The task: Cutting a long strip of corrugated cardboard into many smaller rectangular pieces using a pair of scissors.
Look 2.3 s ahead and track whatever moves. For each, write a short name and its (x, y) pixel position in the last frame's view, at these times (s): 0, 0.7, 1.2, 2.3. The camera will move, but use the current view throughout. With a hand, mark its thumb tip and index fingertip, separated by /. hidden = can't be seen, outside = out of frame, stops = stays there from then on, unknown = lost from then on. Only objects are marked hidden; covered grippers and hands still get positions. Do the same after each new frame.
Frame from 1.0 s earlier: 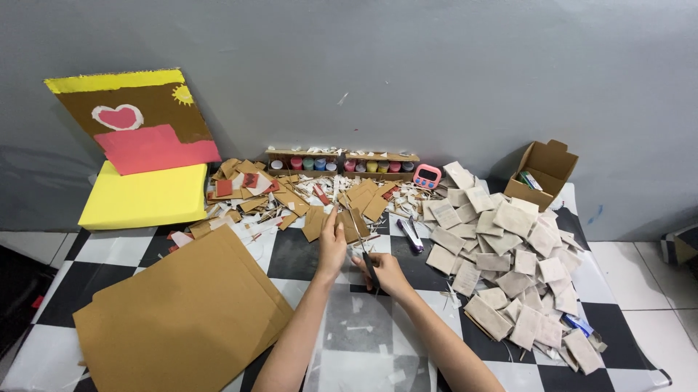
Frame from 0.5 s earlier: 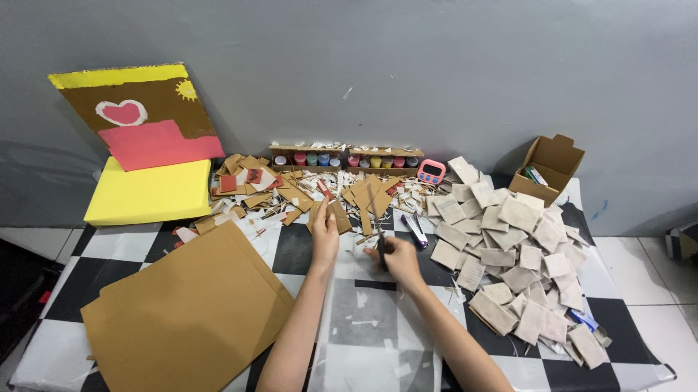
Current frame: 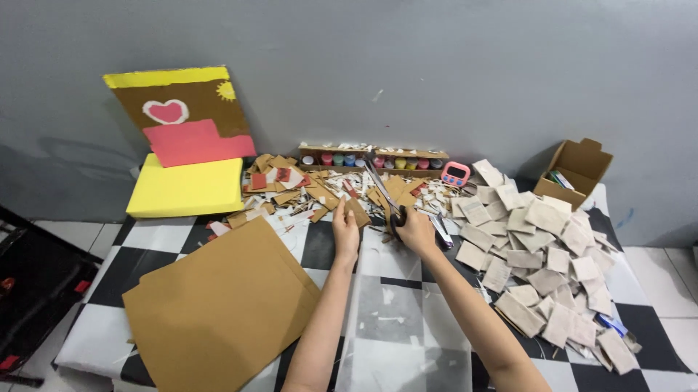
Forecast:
black-handled scissors: (387, 200) (324, 144) (394, 202) (443, 226)
left hand: (350, 211)/(342, 194) (350, 214)/(344, 199) (350, 211)/(340, 193) (349, 221)/(339, 210)
right hand: (393, 226)/(405, 219) (325, 177)/(335, 169) (374, 198)/(384, 193) (423, 238)/(429, 239)

